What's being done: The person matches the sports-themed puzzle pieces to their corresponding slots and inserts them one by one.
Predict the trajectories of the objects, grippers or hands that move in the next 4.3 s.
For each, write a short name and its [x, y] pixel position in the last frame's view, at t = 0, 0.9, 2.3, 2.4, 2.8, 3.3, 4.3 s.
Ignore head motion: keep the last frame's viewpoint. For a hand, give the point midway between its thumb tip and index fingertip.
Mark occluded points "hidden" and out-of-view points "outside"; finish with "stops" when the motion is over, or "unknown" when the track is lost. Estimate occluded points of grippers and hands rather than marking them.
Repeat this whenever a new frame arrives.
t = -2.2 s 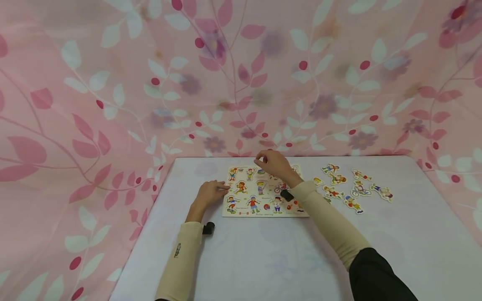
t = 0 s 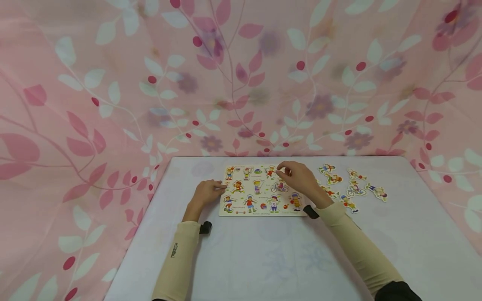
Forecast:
right hand: [275, 173] [289, 178] [315, 182] [316, 183] [321, 185] [325, 190] [328, 193]

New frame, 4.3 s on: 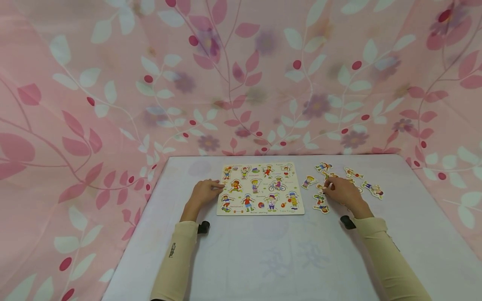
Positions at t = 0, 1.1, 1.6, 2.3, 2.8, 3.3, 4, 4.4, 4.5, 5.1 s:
soccer player puzzle piece: [323, 188] [322, 186] [320, 179] [309, 175] [298, 175] [286, 172] [274, 171] [268, 173] stops
right hand: [325, 191] [325, 189] [321, 184] [310, 178] [297, 174] [285, 170] [274, 170] [269, 171] stops

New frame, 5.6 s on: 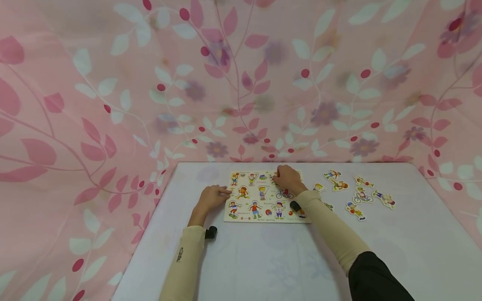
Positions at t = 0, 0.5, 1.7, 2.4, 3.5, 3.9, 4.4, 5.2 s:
right hand: [275, 178] [276, 177] [288, 173] [297, 172] [308, 183] [313, 184] [319, 184] [324, 187]

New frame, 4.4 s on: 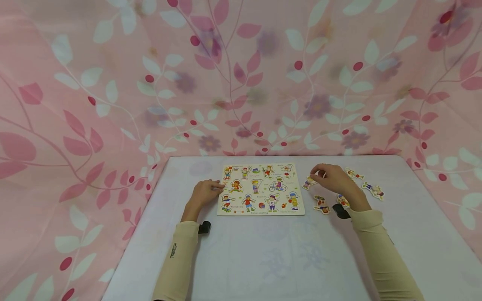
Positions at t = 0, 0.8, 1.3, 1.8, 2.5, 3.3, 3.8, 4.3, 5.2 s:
right hand: [311, 177] [316, 181] [317, 181] [325, 177] [339, 167] [350, 167] [355, 171] stops

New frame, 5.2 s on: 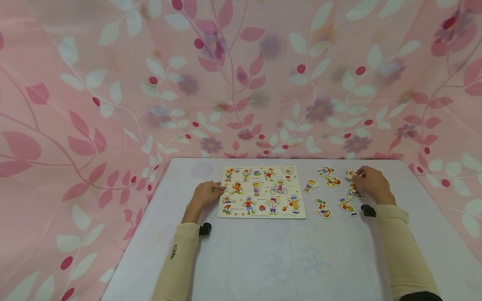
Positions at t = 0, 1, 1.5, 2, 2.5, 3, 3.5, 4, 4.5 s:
yellow-shirted player puzzle piece: [353, 175] [344, 168] [336, 165] [327, 167] [317, 167] [310, 166] [302, 168] [293, 172] [289, 174]
right hand: [355, 178] [342, 170] [335, 169] [326, 169] [317, 169] [311, 168] [303, 168] [294, 170] [289, 173]

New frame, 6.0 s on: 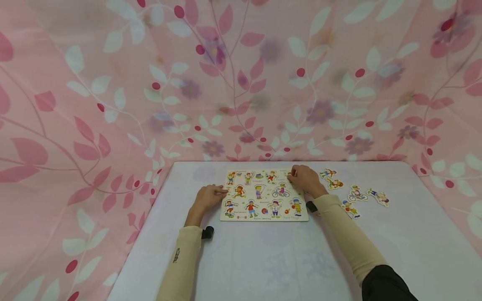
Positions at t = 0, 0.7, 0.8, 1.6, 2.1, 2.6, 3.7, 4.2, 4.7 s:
right hand: [290, 178] [289, 174] [289, 173] [289, 172] [291, 173] [296, 174] [315, 178] [321, 177] [327, 179]

